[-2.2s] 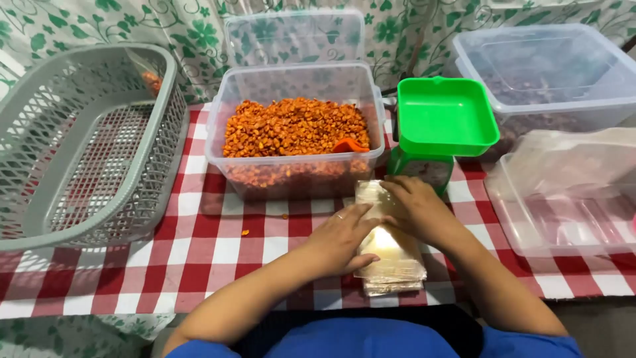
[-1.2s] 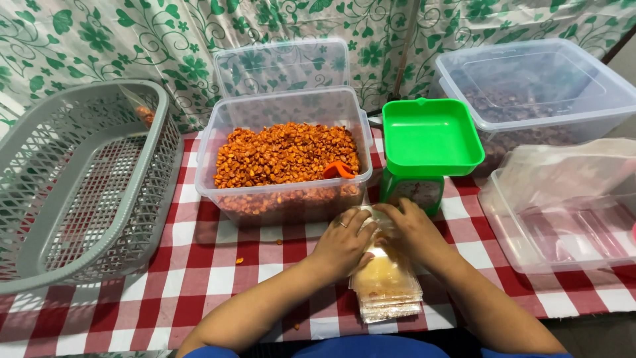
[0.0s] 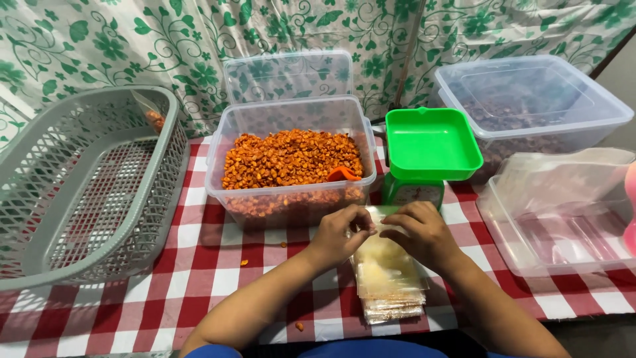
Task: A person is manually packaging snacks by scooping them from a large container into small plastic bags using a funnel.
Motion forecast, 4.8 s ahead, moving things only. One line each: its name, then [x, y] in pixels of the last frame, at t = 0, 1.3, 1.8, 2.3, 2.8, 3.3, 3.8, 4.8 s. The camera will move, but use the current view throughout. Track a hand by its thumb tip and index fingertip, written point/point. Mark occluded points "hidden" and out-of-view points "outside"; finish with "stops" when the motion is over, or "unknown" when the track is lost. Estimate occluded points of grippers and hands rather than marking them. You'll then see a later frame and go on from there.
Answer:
small clear plastic bag: [386, 257] [376, 271] [372, 268] [361, 248] [342, 226] [332, 222] [316, 232] [306, 240]
left hand: [373, 231]/[371, 223] [351, 235]/[353, 234] [343, 230]/[344, 230] [340, 230]/[329, 233] [333, 227]/[325, 233] [327, 230]/[321, 236] [332, 239]/[328, 238] [335, 260]/[324, 218]
right hand: [382, 230]/[383, 222] [356, 244]/[357, 228] [347, 242]/[348, 228] [343, 234]/[344, 225] [343, 234]/[342, 231] [335, 249]/[325, 228] [329, 265]/[320, 249] [342, 303]/[315, 249]

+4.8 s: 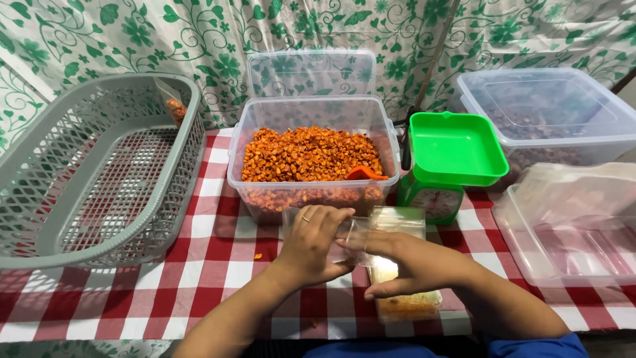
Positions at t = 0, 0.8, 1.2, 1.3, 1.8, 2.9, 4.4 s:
small clear plastic bag: [333, 235] [343, 239] [340, 236] [343, 236] [351, 228] [344, 231] [336, 237]
left hand: [360, 256]/[352, 214] [341, 263]/[326, 206] [342, 268]/[327, 209] [341, 276]/[306, 198] [309, 238]/[307, 212] [301, 230]/[302, 222] [298, 238]/[293, 238]
right hand: [369, 299]/[343, 244] [377, 293]/[350, 254] [375, 295]/[348, 253] [380, 288]/[355, 251] [381, 279]/[358, 241] [376, 284]/[352, 247] [365, 287]/[344, 257]

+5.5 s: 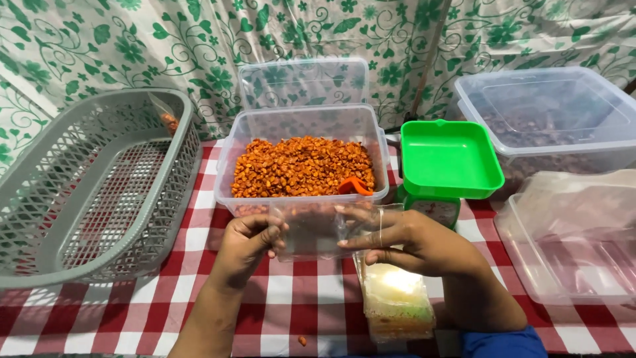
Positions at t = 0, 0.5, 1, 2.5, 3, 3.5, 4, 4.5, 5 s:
small clear plastic bag: [326, 232] [329, 229] [327, 230] [338, 237] [337, 233] [335, 238] [331, 238] [326, 241] [323, 236]
left hand: [278, 228]/[280, 222] [276, 220]/[285, 222] [280, 222]/[284, 231] [289, 235]/[285, 230] [293, 234]/[297, 221] [290, 253]/[287, 232] [284, 249]/[283, 244] [272, 253]/[274, 249] [266, 247]/[267, 242]
right hand: [362, 260]/[339, 246] [367, 256]/[343, 244] [361, 262]/[338, 252] [380, 263]/[356, 253] [380, 256]/[354, 246] [382, 259]/[358, 249] [379, 258]/[357, 249] [375, 260]/[352, 250] [370, 256]/[347, 246]

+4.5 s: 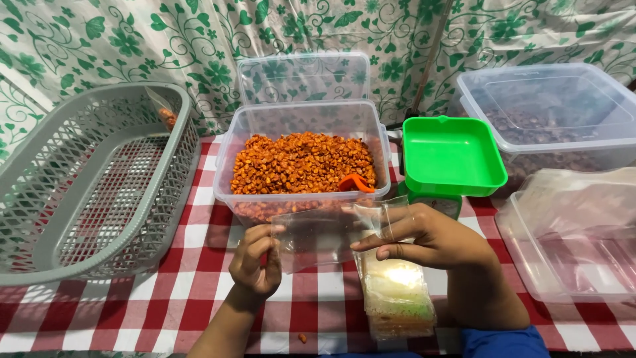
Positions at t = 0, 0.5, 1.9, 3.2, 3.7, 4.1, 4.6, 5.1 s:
small clear plastic bag: [328, 237] [325, 232] [317, 238] [316, 234] [314, 239] stops
left hand: [272, 249]/[275, 245] [266, 242]/[268, 238] [255, 248]/[257, 245] [269, 244]/[268, 238] [259, 247]/[262, 243] [256, 246]/[258, 245] [264, 242]/[266, 237] [260, 244]/[264, 241]
right hand: [378, 256]/[355, 246] [373, 252]/[350, 242] [362, 257]/[339, 249] [358, 252]/[338, 246] [355, 255]/[335, 248] stops

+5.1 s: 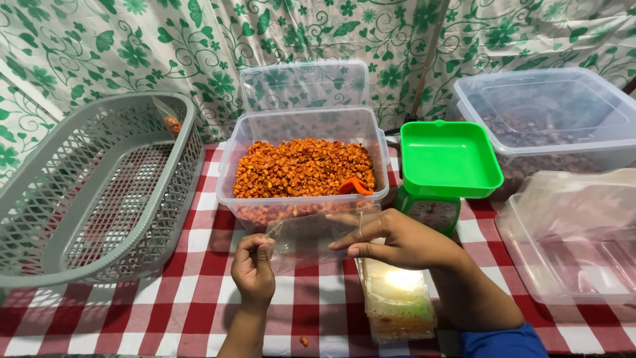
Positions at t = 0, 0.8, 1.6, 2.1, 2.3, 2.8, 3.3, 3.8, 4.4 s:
small clear plastic bag: [313, 239] [314, 239] [312, 240] [308, 236] [307, 237] [307, 236] [309, 233] [327, 230] [352, 226]
left hand: [262, 246]/[267, 243] [263, 245]/[268, 244] [264, 245]/[269, 242] [260, 246]/[264, 242] [259, 247]/[262, 243] [259, 247]/[262, 243] [247, 248]/[244, 237] [370, 271]/[334, 208] [374, 263]/[362, 206]
right hand: [350, 254]/[332, 248] [351, 254]/[332, 248] [349, 266]/[339, 253] [349, 256]/[338, 241] [349, 253]/[340, 238] [349, 252]/[341, 237] [352, 236]/[342, 234] [344, 256]/[343, 250] [358, 259]/[347, 239]

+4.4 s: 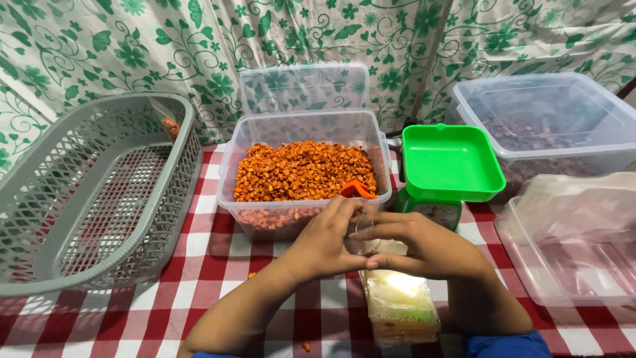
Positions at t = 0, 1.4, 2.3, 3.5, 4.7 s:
small clear plastic bag: [356, 231] [241, 207] [252, 210] [245, 207] [252, 206]
orange plastic scoop: [357, 190] [357, 190] [344, 187] [332, 178] [316, 179]
left hand: [378, 267]/[365, 210] [258, 221]/[257, 165] [269, 218]/[266, 166] [262, 221]/[260, 163] [275, 213]/[263, 159]
right hand: [364, 264]/[351, 244] [341, 200]/[342, 174] [337, 197]/[338, 187] [326, 181]/[324, 176] [312, 165]/[316, 175]

